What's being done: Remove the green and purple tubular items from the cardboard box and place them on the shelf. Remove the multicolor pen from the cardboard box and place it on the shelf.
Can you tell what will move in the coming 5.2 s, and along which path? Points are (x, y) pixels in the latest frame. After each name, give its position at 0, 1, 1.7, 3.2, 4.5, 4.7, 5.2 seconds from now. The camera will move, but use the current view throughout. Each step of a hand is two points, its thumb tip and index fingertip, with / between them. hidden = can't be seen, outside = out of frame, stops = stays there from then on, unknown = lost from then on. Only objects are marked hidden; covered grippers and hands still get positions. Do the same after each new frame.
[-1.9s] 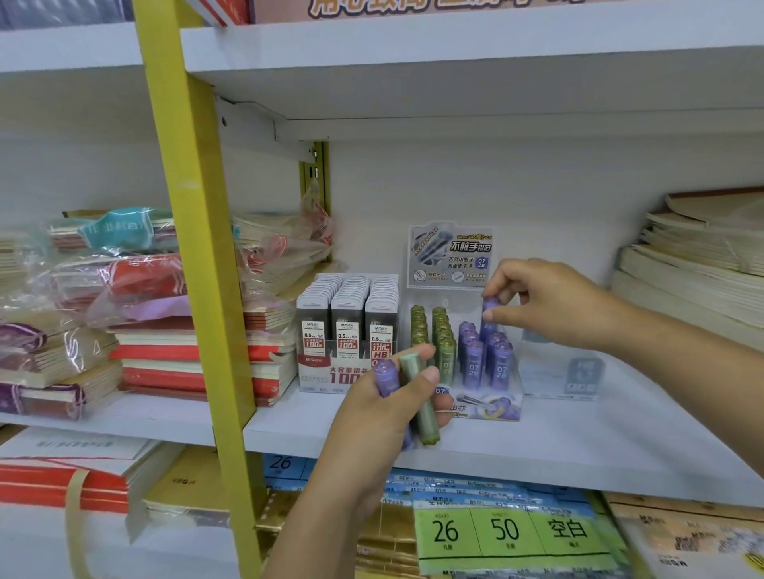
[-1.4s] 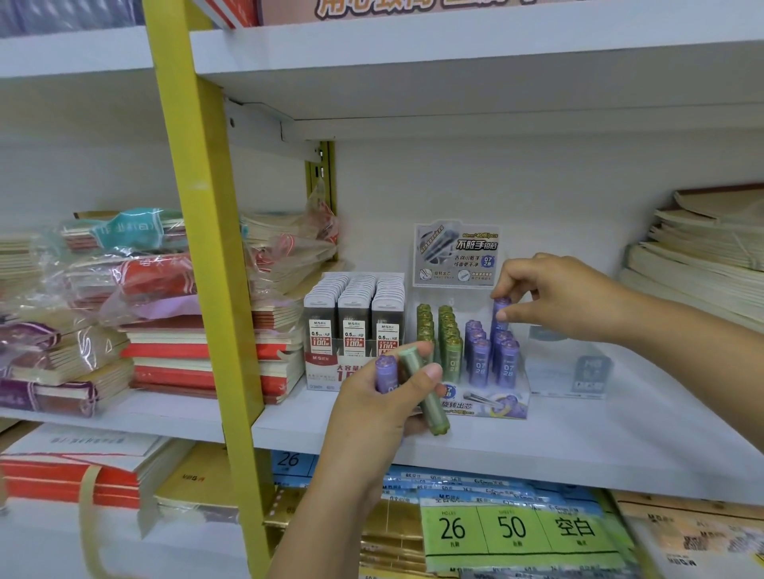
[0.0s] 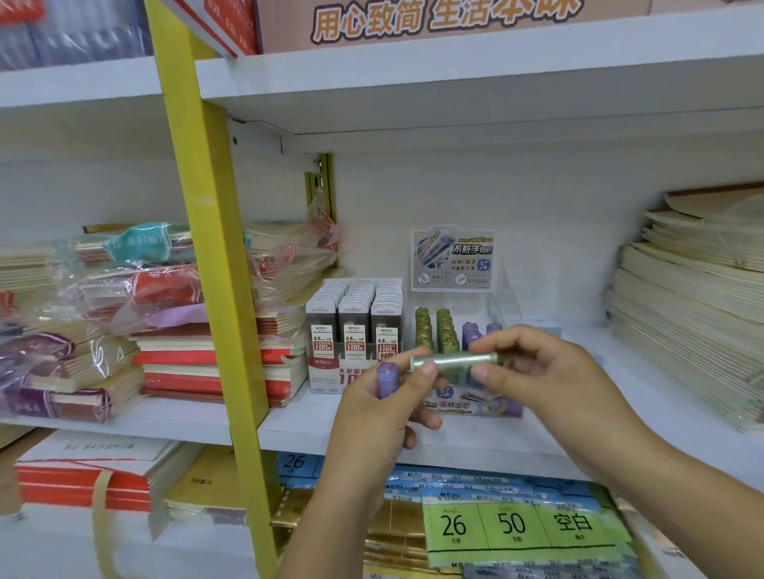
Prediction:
green lead tube: (454, 362) (427, 308) (418, 316) (418, 316) hidden hidden hidden
purple lead tube: (388, 381) (386, 365) (417, 367) (467, 326) hidden hidden hidden
left hand: (432, 360)/(435, 345) (389, 359)/(395, 346) (424, 371)/(423, 356) (435, 392)/(437, 371) outside outside outside
right hand: (471, 374)/(468, 354) (422, 304)/(418, 288) (424, 339)/(410, 329) (463, 299)/(447, 296) outside outside outside

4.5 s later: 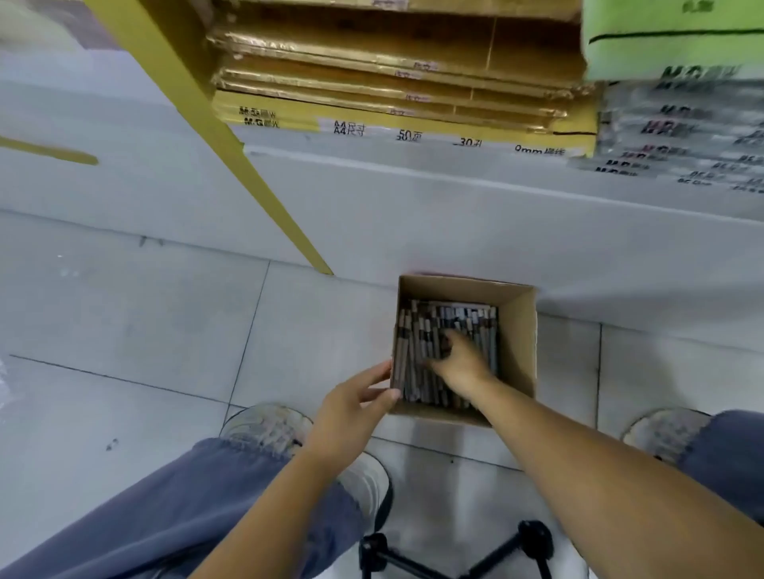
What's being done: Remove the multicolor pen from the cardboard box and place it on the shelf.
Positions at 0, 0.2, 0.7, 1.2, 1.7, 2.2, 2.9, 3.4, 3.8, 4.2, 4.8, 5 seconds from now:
left hand: (394, 388)/(399, 358) (392, 389)/(397, 358) (390, 389)/(394, 359) (392, 390)/(394, 358) (439, 389)/(413, 326) unknown
right hand: (422, 357)/(438, 330) (406, 353)/(425, 330) (409, 351)/(424, 331) (406, 348)/(412, 334) (446, 324)/(447, 341) unknown

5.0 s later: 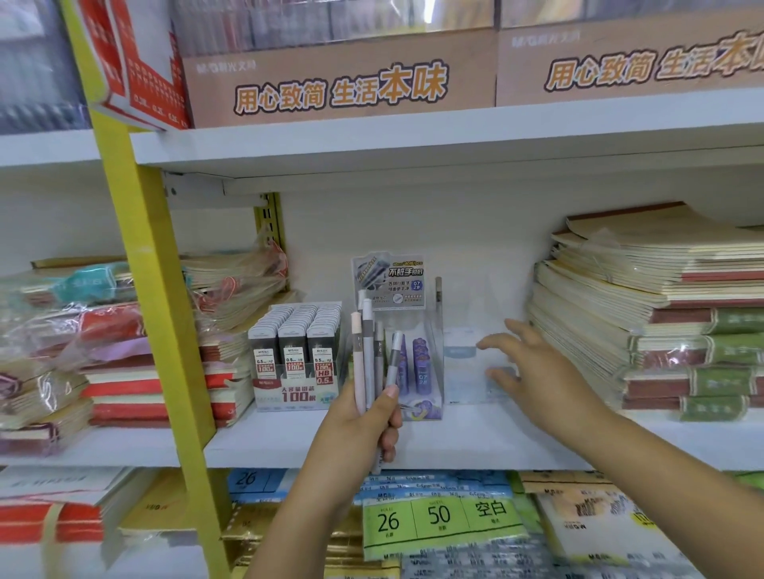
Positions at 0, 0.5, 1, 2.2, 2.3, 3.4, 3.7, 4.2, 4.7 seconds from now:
clear plastic pen holder: (477, 370) (486, 385) stops
pale gray pen: (393, 368) (418, 369) (481, 270) hidden hidden hidden hidden hidden hidden
dark gray pen: (380, 364) (401, 367) (408, 354) (419, 350) (426, 350) (453, 312) stops
blue-gray pen: (369, 355) (389, 353) (398, 346) (404, 342) (410, 343) (398, 347) (398, 345) (415, 347) (474, 297)
gray pen with white cap: hidden hidden hidden (395, 330) (401, 330) (391, 303) (391, 301) (409, 298) (402, 333)
pale pink pen: (359, 363) (373, 362) (390, 353) (386, 352) (391, 352) (388, 357) (388, 356) (402, 356) (388, 354)
left hand: (392, 386)/(394, 399) (416, 385)/(421, 400) (420, 371)/(424, 380) (430, 375)/(435, 377) (435, 380)/(445, 381) (413, 376)/(419, 389) (415, 372)/(419, 390) (430, 375)/(432, 389) (408, 364)/(432, 371)
right hand: (488, 368)/(475, 344) (464, 345)/(454, 314) (486, 245)/(490, 228) (430, 308)/(422, 298) (422, 329)/(416, 306) (448, 290)/(456, 275) (444, 304)/(443, 294) (414, 315)/(417, 303) (477, 271)/(485, 260)

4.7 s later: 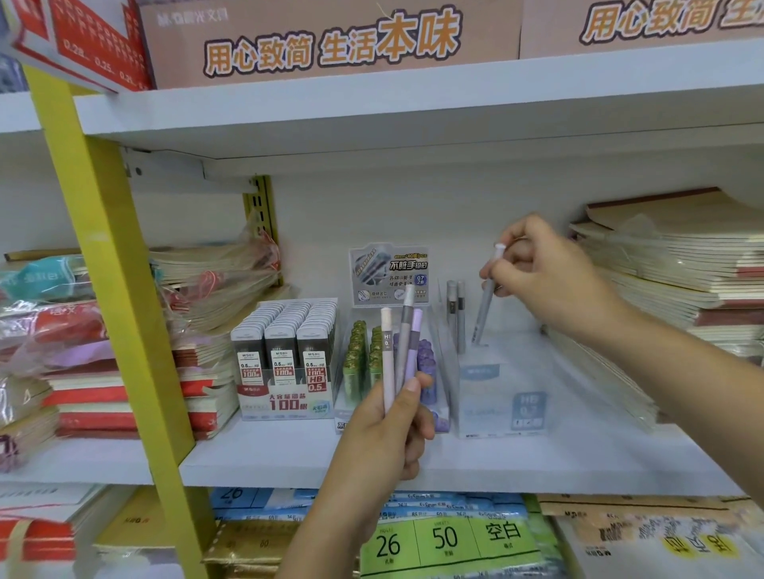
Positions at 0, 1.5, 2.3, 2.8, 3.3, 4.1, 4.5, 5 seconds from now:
blue-gray pen: (487, 295) hidden (463, 319) stops
purple pen: (413, 349) (422, 348) (481, 257) (495, 296) (474, 313) stops
gray pen with white cap: (405, 337) (412, 334) (402, 338) (404, 339) (402, 338) (434, 333) (479, 312) (468, 315)
pale pink pen: (388, 361) (390, 358) (385, 361) (389, 362) (386, 361) (410, 364) stops
left hand: (412, 372)/(439, 381) (423, 380)/(448, 382) (409, 376)/(437, 390) (413, 377)/(439, 390) (411, 376)/(437, 391) (432, 381)/(455, 395) (412, 375)/(440, 387) (411, 377)/(441, 390)
right hand: (490, 264)/(501, 251) (432, 306)/(424, 295) (508, 242)/(515, 240) (497, 269)/(502, 260) (462, 281)/(479, 271) (438, 299)/(442, 278) (478, 295)/(487, 277) (455, 297)/(471, 274)

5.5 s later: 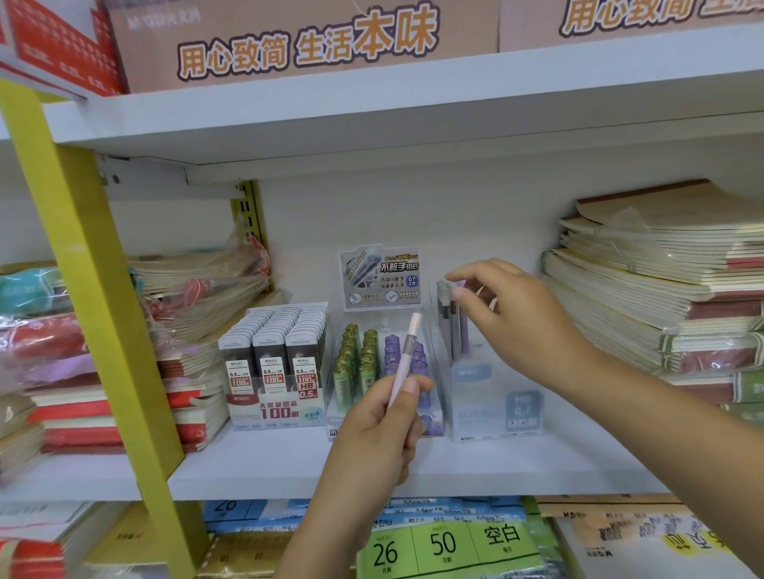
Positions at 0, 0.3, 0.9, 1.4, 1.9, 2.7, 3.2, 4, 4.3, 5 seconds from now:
pale pink pen: (405, 361) (439, 349) (482, 309) (477, 318) (477, 327) stops
pale pink pen: hidden hidden hidden hidden hidden hidden hidden hidden outside (521, 548)
purple pen: hidden hidden hidden hidden hidden hidden hidden hidden outside (510, 477)
bunch of blue and lilac pens: hidden hidden hidden hidden hidden hidden hidden outside outside (475, 543)
left hand: (408, 373)/(435, 382) (446, 373)/(454, 360) (467, 399)/(463, 351) (463, 403)/(460, 354) outside/(388, 547) outside outside outside outside outside/(536, 577)
right hand: (454, 290)/(443, 280) (454, 300)/(447, 286) (480, 284)/(475, 274) (475, 292)/(473, 280) (467, 457)/(447, 447) outside outside outside outside (459, 497)/(432, 492)

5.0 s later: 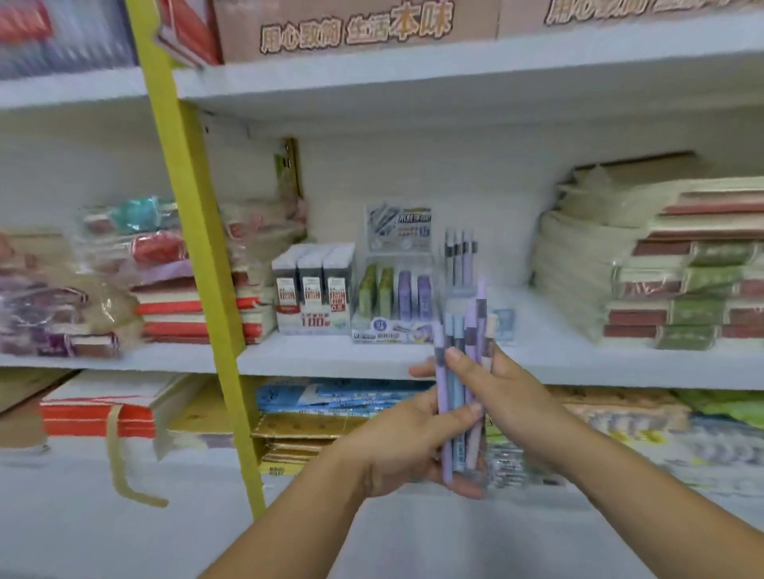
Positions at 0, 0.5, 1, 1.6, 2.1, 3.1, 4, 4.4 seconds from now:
pale pink pen: (482, 382) (490, 306) (464, 323) (483, 244) (478, 254) hidden hidden hidden
purple pen: (480, 340) (496, 260) (456, 276) (440, 244) (438, 241) (471, 231) (458, 248) (458, 248)
purple pen: (470, 352) (483, 273) (446, 292) (429, 228) (427, 228) (428, 219) (427, 247) (469, 225)
bunch of blue and lilac pens: (452, 380) (458, 296) (428, 304) (423, 271) (421, 270) (415, 267) (410, 263) (409, 261)
left hand: (484, 403)/(491, 403) (484, 309)/(494, 317) (450, 321)/(456, 326) (440, 281)/(445, 287) (440, 279)/(444, 290) (432, 275)/(432, 289) (433, 272)/(435, 288) (427, 266)/(443, 277)
right hand: (444, 347)/(427, 356) (461, 277)/(443, 295) (471, 291)/(463, 262) (483, 224)/(487, 203) (472, 234)/(483, 220) (481, 219)/(483, 204) (458, 216)/(445, 218) (488, 189)/(493, 175)

